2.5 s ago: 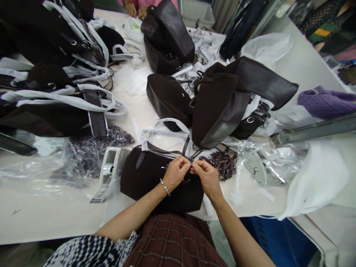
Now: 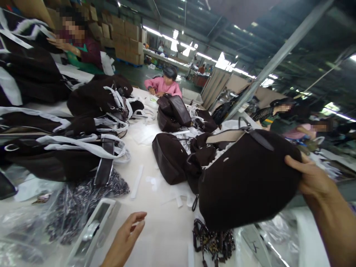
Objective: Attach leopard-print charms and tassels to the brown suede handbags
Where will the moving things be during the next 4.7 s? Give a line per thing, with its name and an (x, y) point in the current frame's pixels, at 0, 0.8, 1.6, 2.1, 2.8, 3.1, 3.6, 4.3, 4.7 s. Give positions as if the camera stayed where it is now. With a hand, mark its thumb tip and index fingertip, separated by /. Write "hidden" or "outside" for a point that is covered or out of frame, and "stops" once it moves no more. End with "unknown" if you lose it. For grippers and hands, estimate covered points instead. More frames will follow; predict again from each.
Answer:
brown suede handbag: (248, 178) (145, 258) (149, 260) (146, 264) stops
leopard-print charm with ring and cord: hidden hidden (203, 241) outside (171, 262) (180, 250) (175, 255) (174, 266) (176, 266)
left hand: (145, 221)/(147, 217) (136, 213)/(142, 197) (165, 264)/(170, 249) (193, 249)/(199, 261) outside outside/(174, 263) (174, 259)/(172, 264) (178, 264)/(177, 261) (180, 263)/(174, 260)
right hand: (280, 156)/(276, 147) (188, 252)/(192, 234) (207, 266)/(207, 266) outside (176, 257)/(174, 256) (185, 248)/(186, 252) (189, 263)/(184, 260) (183, 266)/(181, 266) (184, 265)/(181, 266)

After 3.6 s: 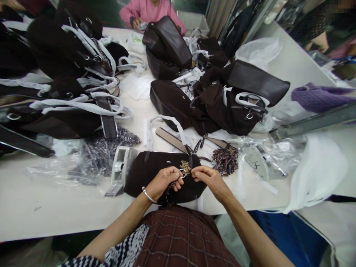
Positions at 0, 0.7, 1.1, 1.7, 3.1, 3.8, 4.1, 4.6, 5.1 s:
leopard-print charm with ring and cord: (183, 171) (182, 176) (183, 176) (188, 172) (185, 181) (186, 171) (187, 173) (184, 170) (183, 175)
left hand: (182, 173)/(182, 176) (184, 174)/(185, 174) (185, 173)/(181, 173) (185, 174)/(189, 166) (186, 175)/(189, 169) (185, 169)/(185, 171) (186, 170)/(189, 170) (181, 162)/(185, 162) (181, 160)/(185, 161)
right hand: (195, 174)/(191, 174) (189, 176)/(188, 176) (189, 174)/(188, 176) (195, 169)/(192, 172) (189, 169)/(187, 165) (187, 174)/(189, 174) (189, 175)/(190, 176) (195, 169)/(195, 171) (195, 168)/(194, 169)

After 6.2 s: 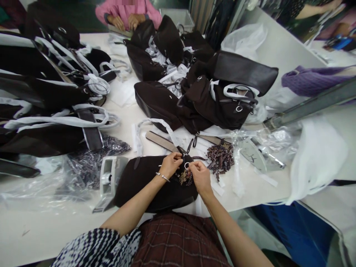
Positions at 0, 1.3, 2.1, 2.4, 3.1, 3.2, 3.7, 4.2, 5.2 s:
leopard-print charm with ring and cord: (185, 174) (184, 169) stops
right hand: (190, 163)/(190, 167) (187, 158)/(186, 161) (187, 159)/(187, 161) (185, 158)/(187, 161) (184, 157)/(187, 160) (184, 156)/(186, 160) (182, 156)/(184, 159) (182, 159)/(185, 162) (185, 158)/(187, 163)

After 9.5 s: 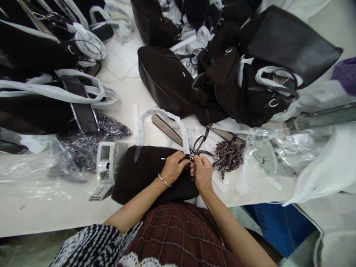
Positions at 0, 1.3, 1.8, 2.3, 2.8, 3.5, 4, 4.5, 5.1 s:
leopard-print charm with ring and cord: (191, 163) (184, 172) (182, 163) (181, 163) (182, 164) (178, 166) stops
left hand: (189, 160)/(191, 160) (180, 172)/(185, 171) (187, 165)/(184, 163) (185, 164)/(185, 162) (184, 166)/(187, 160) (260, 190)/(261, 185) (255, 175)/(253, 175) unknown
right hand: (196, 156)/(194, 160) (187, 171)/(191, 171) (197, 177)/(193, 174) (220, 181)/(219, 179) (246, 181)/(245, 182) (278, 187)/(273, 186) (333, 211)/(326, 214) outside (203, 196)/(200, 193)

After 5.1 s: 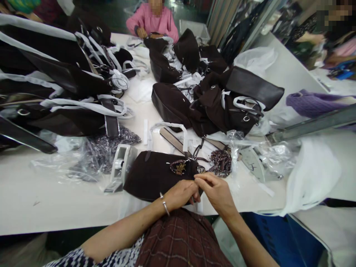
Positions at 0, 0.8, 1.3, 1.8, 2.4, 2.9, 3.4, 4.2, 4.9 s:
leopard-print charm with ring and cord: (179, 168) (184, 167) (186, 166) (184, 170) (184, 170) (188, 169) stops
left hand: (199, 182)/(195, 198) (184, 165)/(185, 165) (184, 168)/(185, 167) (186, 163)/(186, 166) (190, 162)/(187, 166) (185, 164)/(184, 162) (187, 166)/(186, 166) (185, 166)/(187, 166) (183, 158)/(183, 160)
right hand: (199, 179)/(197, 178) (196, 165)/(195, 166) (190, 166)/(191, 163) (189, 165)/(190, 161) (190, 167)/(189, 165) (190, 165)/(190, 167) (191, 164)/(191, 168) (191, 167)/(190, 171) (189, 162)/(191, 162)

